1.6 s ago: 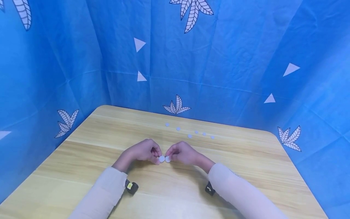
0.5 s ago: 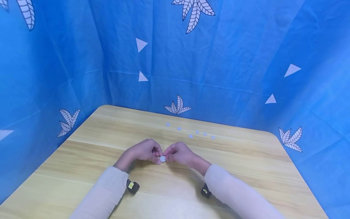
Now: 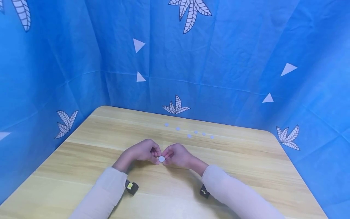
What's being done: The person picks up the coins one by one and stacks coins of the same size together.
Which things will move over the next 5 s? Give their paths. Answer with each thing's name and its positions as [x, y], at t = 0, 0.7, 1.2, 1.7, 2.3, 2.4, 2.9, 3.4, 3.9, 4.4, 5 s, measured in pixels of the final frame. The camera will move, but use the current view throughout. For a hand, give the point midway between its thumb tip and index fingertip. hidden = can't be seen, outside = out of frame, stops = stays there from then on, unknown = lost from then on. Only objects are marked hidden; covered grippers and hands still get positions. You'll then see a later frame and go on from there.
medium silver coin: [189, 136] [189, 136] [189, 136] [189, 136] [190, 136] [189, 136] [190, 137] [190, 140] [188, 148] [183, 155] [179, 160]
right hand: [160, 161] [164, 158] [177, 149] [187, 138] [187, 136] [187, 136] [187, 137] [187, 141] [185, 148] [181, 157] [177, 162]

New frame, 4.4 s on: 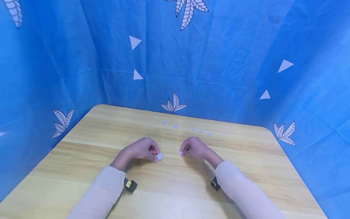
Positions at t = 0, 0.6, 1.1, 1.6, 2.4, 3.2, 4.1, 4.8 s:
left hand: [155, 159] [156, 159] [155, 159] [155, 159] [155, 141] [160, 125] [162, 122] [162, 123]

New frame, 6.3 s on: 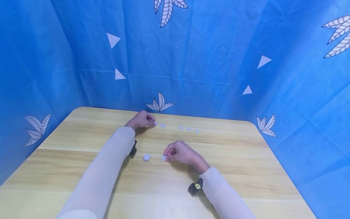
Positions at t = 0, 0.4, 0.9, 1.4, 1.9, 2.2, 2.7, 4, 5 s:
medium silver coin: [155, 123] [156, 123] [155, 122] [152, 119] [149, 116] [149, 117] [150, 124] [155, 152] [161, 155]
left hand: [153, 123] [154, 123] [153, 123] [149, 119] [146, 115] [146, 117] [147, 124] [153, 152] [158, 155]

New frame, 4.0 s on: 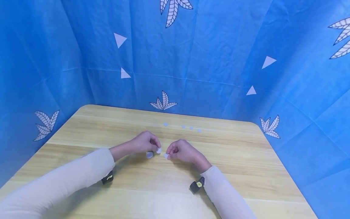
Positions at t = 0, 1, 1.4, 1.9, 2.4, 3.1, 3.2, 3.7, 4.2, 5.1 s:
medium silver coin: [159, 150] [165, 153] stops
left hand: [156, 150] [161, 153] [161, 153] [161, 156] [161, 154] [160, 130] [160, 129] [162, 124] [163, 125] [165, 125]

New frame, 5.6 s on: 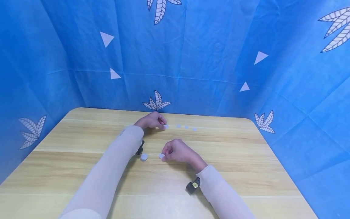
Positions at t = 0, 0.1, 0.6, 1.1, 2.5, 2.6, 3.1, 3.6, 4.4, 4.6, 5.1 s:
medium silver coin: [165, 127] [165, 127] [166, 126] [166, 126] [157, 135] [156, 137] [155, 147] [157, 153] [160, 156] stops
left hand: [163, 126] [164, 127] [164, 127] [164, 126] [154, 133] [152, 136] [152, 146] [153, 153] [155, 154] [155, 154] [154, 157]

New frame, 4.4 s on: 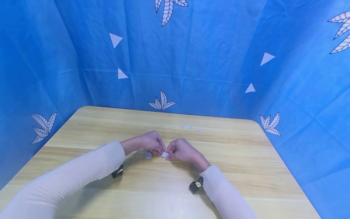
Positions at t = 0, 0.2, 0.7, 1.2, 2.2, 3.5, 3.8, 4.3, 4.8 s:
right hand: [164, 157] [164, 157] [164, 157] [164, 157] [164, 157] [168, 155] [179, 145] [198, 131] [199, 130]

